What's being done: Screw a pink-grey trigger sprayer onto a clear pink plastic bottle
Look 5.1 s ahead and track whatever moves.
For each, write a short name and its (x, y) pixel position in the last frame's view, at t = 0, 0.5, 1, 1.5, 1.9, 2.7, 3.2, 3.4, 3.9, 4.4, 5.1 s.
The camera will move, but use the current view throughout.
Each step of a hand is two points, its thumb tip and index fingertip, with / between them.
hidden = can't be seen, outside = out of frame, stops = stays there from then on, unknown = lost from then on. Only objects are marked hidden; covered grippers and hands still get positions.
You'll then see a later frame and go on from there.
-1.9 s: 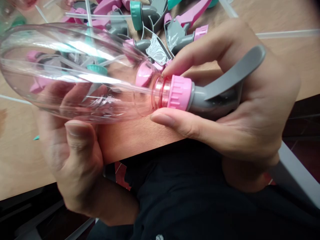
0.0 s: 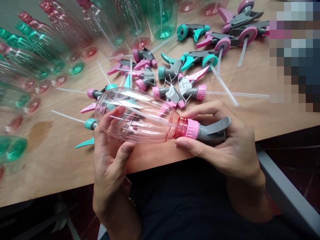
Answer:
clear pink plastic bottle: (138, 116) (136, 116) (130, 124) (129, 127) (127, 129) (125, 131) (125, 133) (122, 133) (139, 128) (135, 131) (132, 136)
pink-grey trigger sprayer: (209, 133) (214, 130) (206, 132) (198, 137) (195, 139) (191, 134) (193, 135) (192, 134) (199, 134) (197, 134) (193, 136)
left hand: (135, 145)/(115, 111) (149, 149)/(111, 112) (135, 159)/(96, 110) (116, 153)/(104, 109) (114, 150)/(114, 110) (117, 147)/(112, 110) (117, 152)/(112, 113) (114, 149)/(109, 114) (133, 146)/(105, 115) (137, 151)/(99, 117) (139, 156)/(93, 118)
right hand: (171, 148)/(181, 124) (173, 144)/(186, 123) (169, 152)/(180, 128) (167, 148)/(170, 129) (173, 141)/(170, 132) (163, 146)/(166, 127) (167, 141)/(169, 128) (164, 142)/(169, 126) (168, 143)/(175, 128) (165, 144)/(173, 130) (164, 147)/(171, 131)

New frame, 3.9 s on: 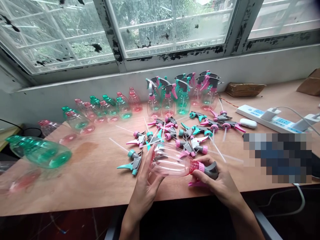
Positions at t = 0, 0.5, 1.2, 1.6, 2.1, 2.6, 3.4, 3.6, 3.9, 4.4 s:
left hand: (165, 172)/(153, 148) (168, 176)/(153, 148) (170, 179)/(151, 148) (166, 173)/(154, 149) (164, 172)/(155, 150) (165, 171)/(155, 151) (167, 173)/(154, 150) (167, 173)/(154, 150) (168, 175)/(154, 149) (168, 176)/(153, 150)

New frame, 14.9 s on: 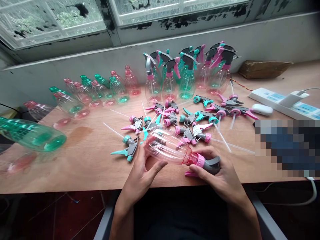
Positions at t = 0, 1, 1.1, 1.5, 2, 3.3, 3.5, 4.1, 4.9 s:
left hand: (164, 158)/(154, 136) (165, 158)/(155, 136) (165, 158)/(154, 136) (165, 158)/(154, 136) (165, 158)/(154, 136) (168, 160)/(158, 137) (169, 159)/(159, 136) (169, 161)/(159, 137) (172, 164)/(160, 137)

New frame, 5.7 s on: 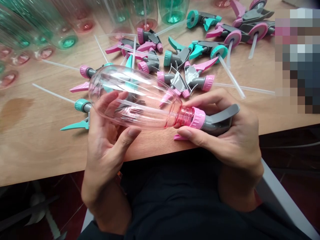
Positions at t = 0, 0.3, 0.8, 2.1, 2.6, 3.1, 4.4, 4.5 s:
clear pink plastic bottle: (137, 97) (137, 97) (137, 97) (138, 100) (140, 103) (142, 106) stops
left hand: (142, 129)/(122, 93) (142, 129)/(122, 93) (143, 136)/(120, 92) (140, 129)/(118, 92) (138, 126)/(116, 94) (135, 126)/(114, 94) (138, 129)/(113, 100) (139, 130)/(113, 99)
right hand: (170, 134)/(186, 113) (172, 133)/(186, 113) (171, 133)/(186, 113) (173, 137)/(184, 112) (172, 136)/(180, 113) (172, 134)/(177, 116) (177, 125)/(184, 111) (177, 126)/(184, 111)

